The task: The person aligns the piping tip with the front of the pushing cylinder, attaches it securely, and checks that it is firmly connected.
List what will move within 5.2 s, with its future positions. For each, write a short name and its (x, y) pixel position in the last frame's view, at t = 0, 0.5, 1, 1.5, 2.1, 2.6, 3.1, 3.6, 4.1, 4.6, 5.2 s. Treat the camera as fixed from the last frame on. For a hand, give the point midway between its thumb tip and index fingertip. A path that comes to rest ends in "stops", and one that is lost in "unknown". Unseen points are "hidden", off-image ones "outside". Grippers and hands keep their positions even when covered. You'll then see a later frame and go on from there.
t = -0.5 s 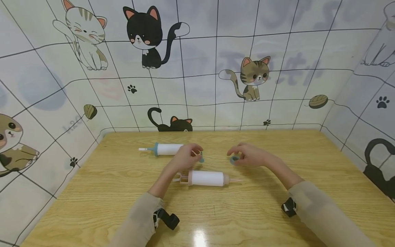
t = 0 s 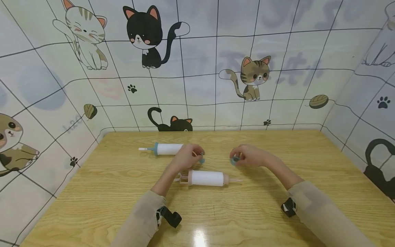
long blue piping tip: (202, 158) (200, 153) (200, 150) (203, 152) (207, 159) (209, 158) (213, 157) (218, 155) (220, 154) (222, 159) (223, 160)
blue screw collar: (235, 161) (235, 157) (233, 154) (227, 151) (220, 154) (218, 155) (217, 156) (218, 154) (216, 155) (214, 158) (212, 159)
left hand: (206, 156) (203, 150) (204, 150) (207, 156) (210, 161) (214, 161) (216, 160) (214, 158) stops
right hand: (235, 162) (237, 157) (235, 154) (229, 153) (224, 156) (222, 158) (221, 158) (221, 158) (221, 158) (218, 161) (217, 162)

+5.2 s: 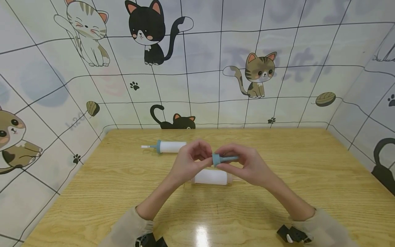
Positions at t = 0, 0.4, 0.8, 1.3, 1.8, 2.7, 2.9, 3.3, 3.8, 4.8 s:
long blue piping tip: (227, 159) (227, 159) (226, 158) (229, 156) (231, 153) (232, 152) (233, 151) (234, 150) stops
blue screw collar: (217, 159) (218, 157) (220, 156) (222, 154) (224, 151) (225, 150) (226, 149) (227, 148) stops
left hand: (215, 158) (216, 156) (217, 155) (218, 152) (208, 145) (187, 140) (184, 140) (182, 144) (178, 149) (178, 149)
right hand: (221, 162) (222, 160) (223, 159) (226, 156) (228, 153) (229, 152) (230, 151) (231, 150) stops

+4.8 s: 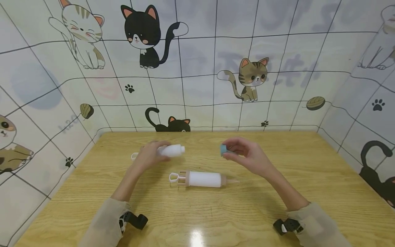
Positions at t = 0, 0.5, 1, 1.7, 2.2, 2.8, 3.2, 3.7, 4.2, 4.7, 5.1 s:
long blue piping tip: (230, 152) (227, 156) (227, 159) (228, 160) (230, 159) (231, 160) (232, 160) (233, 160) stops
blue screw collar: (223, 150) (220, 153) (221, 157) (221, 157) stops
white piping cylinder with blue end: (169, 151) (176, 150) (188, 154) (196, 157) (197, 159) stops
left hand: (173, 152) (181, 152) (193, 156) (202, 160) (203, 161) (204, 162) stops
right hand: (227, 151) (223, 156) (223, 159) (224, 160) (225, 160) (225, 161) (226, 161) stops

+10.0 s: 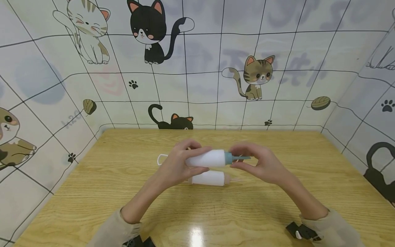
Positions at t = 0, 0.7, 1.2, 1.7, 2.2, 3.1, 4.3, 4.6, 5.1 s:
long blue piping tip: (239, 158) (240, 158) (241, 159) (241, 159) (241, 158) (241, 154) (243, 146) (240, 146) (239, 149)
blue screw collar: (228, 158) (229, 158) (230, 158) (230, 158) (231, 157) (231, 154) (234, 146) (232, 146) (230, 149)
white piping cylinder with blue end: (206, 158) (206, 159) (207, 160) (207, 159) (208, 159) (209, 157) (212, 147) stops
left hand: (212, 161) (212, 162) (213, 162) (213, 162) (214, 162) (213, 158) (201, 150) stops
right hand: (234, 160) (234, 160) (232, 161) (233, 160) (233, 159) (234, 156) (238, 147) (239, 148) (239, 152)

